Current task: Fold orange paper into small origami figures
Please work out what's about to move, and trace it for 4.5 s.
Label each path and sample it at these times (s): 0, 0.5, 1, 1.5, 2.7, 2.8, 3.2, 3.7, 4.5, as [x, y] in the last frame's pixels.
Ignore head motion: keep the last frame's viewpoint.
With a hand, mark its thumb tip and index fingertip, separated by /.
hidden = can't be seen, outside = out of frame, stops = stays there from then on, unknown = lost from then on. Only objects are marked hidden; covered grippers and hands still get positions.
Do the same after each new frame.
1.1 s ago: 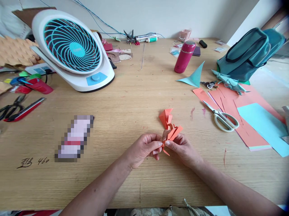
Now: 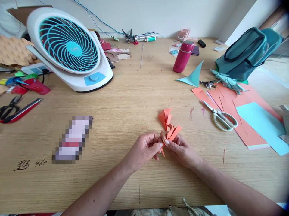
left hand: [166, 144]/[163, 147] [164, 142]/[163, 147] [160, 142]/[164, 143] [160, 141]/[163, 144] [160, 140]/[163, 142] stops
right hand: [164, 141]/[163, 144] [164, 141]/[163, 143] [169, 135]/[165, 137] [169, 137]/[165, 138] [169, 136]/[166, 138] [168, 136]/[166, 137] [168, 136]/[166, 136] stops

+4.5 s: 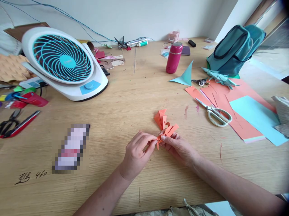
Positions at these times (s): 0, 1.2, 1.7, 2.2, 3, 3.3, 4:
right hand: [162, 137]/[160, 136] [163, 136]/[160, 137] [162, 136]/[162, 138] [162, 137]/[161, 140] [161, 138]/[160, 140] [159, 141]/[158, 139] [158, 142]/[160, 140]

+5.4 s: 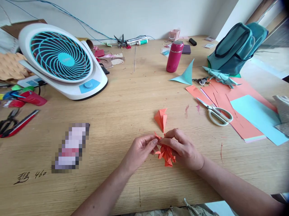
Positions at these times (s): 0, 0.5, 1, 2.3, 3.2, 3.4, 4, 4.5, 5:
orange origami figure with legs: [166, 152] [153, 134] [147, 132] [149, 134] [151, 133] [149, 134] [149, 136] [146, 140] [146, 139]
left hand: [159, 139]/[164, 145] [160, 139]/[160, 133] [152, 133]/[153, 126] [159, 139]/[160, 140] [159, 140]/[160, 137] [158, 138]/[160, 137] [160, 139]/[162, 139] [158, 140]/[160, 140] [157, 139]/[158, 141]
right hand: [165, 143]/[159, 144] [162, 141]/[156, 136] [165, 141]/[159, 133] [156, 143]/[163, 148] [160, 142]/[164, 148] [161, 142]/[163, 147] [160, 143]/[162, 146] [159, 141]/[163, 143] [156, 141]/[160, 142]

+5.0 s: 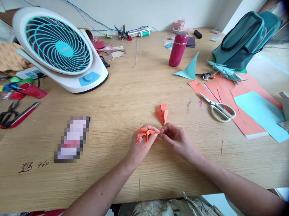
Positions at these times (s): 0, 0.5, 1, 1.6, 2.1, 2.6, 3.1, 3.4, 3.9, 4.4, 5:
orange origami figure with legs: [146, 133] [150, 132] [151, 130] [155, 129] [152, 131] [155, 134] [152, 132] [152, 131] [151, 133] stops
left hand: [158, 133]/[159, 135] [163, 135]/[162, 136] [162, 134]/[158, 137] [163, 135]/[160, 136] [160, 135]/[157, 138] [162, 137]/[161, 137] [161, 136]/[158, 138] [163, 137]/[157, 139] [163, 136]/[161, 136] [165, 140]/[161, 140] [158, 136]/[157, 139]
right hand: [157, 135]/[161, 136] [159, 135]/[163, 137] [159, 135]/[160, 137] [162, 135]/[163, 131] [163, 135]/[163, 128] [162, 135]/[163, 129] [163, 139]/[161, 137] [166, 137]/[162, 139] stops

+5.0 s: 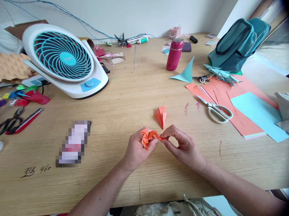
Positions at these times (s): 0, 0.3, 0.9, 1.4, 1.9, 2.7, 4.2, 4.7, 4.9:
orange origami figure with legs: [149, 136] [149, 135] [151, 136] [154, 136] [155, 136] [154, 133] [150, 130] [154, 126] [153, 128]
left hand: [156, 138]/[155, 141] [161, 139]/[158, 141] [163, 141]/[158, 143] [161, 141]/[157, 145] [160, 141]/[159, 144] [159, 139]/[157, 141] [159, 136]/[158, 138] [157, 132]/[157, 135] [157, 133]/[156, 140]
right hand: [163, 140]/[161, 141] [168, 140]/[162, 142] [167, 143]/[162, 146] [164, 143]/[164, 145] [166, 141]/[164, 144] [162, 141]/[164, 137] [161, 135]/[164, 131] [166, 137]/[165, 137] [166, 144]/[158, 146]

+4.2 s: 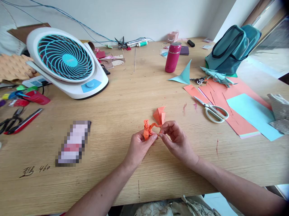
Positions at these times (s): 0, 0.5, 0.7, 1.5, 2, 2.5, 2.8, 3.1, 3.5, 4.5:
orange origami figure with legs: [149, 130] [153, 125] [152, 127] [159, 133] [156, 126] [152, 125] [152, 126] [155, 124] [150, 128] [165, 130]
left hand: [158, 135]/[157, 137] [155, 131]/[156, 134] [156, 132]/[155, 139] [160, 139]/[163, 147] [155, 133]/[153, 137] [154, 130]/[152, 134] [151, 127]/[153, 135] [156, 131]/[154, 129] [154, 131]/[154, 134] [157, 141]/[155, 143]
right hand: [160, 134]/[163, 130] [165, 136]/[164, 135] [164, 143]/[156, 144] [161, 134]/[159, 139] [158, 133]/[158, 130] [153, 140]/[154, 138] [155, 135]/[158, 138] [158, 136]/[160, 138] [161, 132]/[163, 131] [156, 133]/[161, 134]

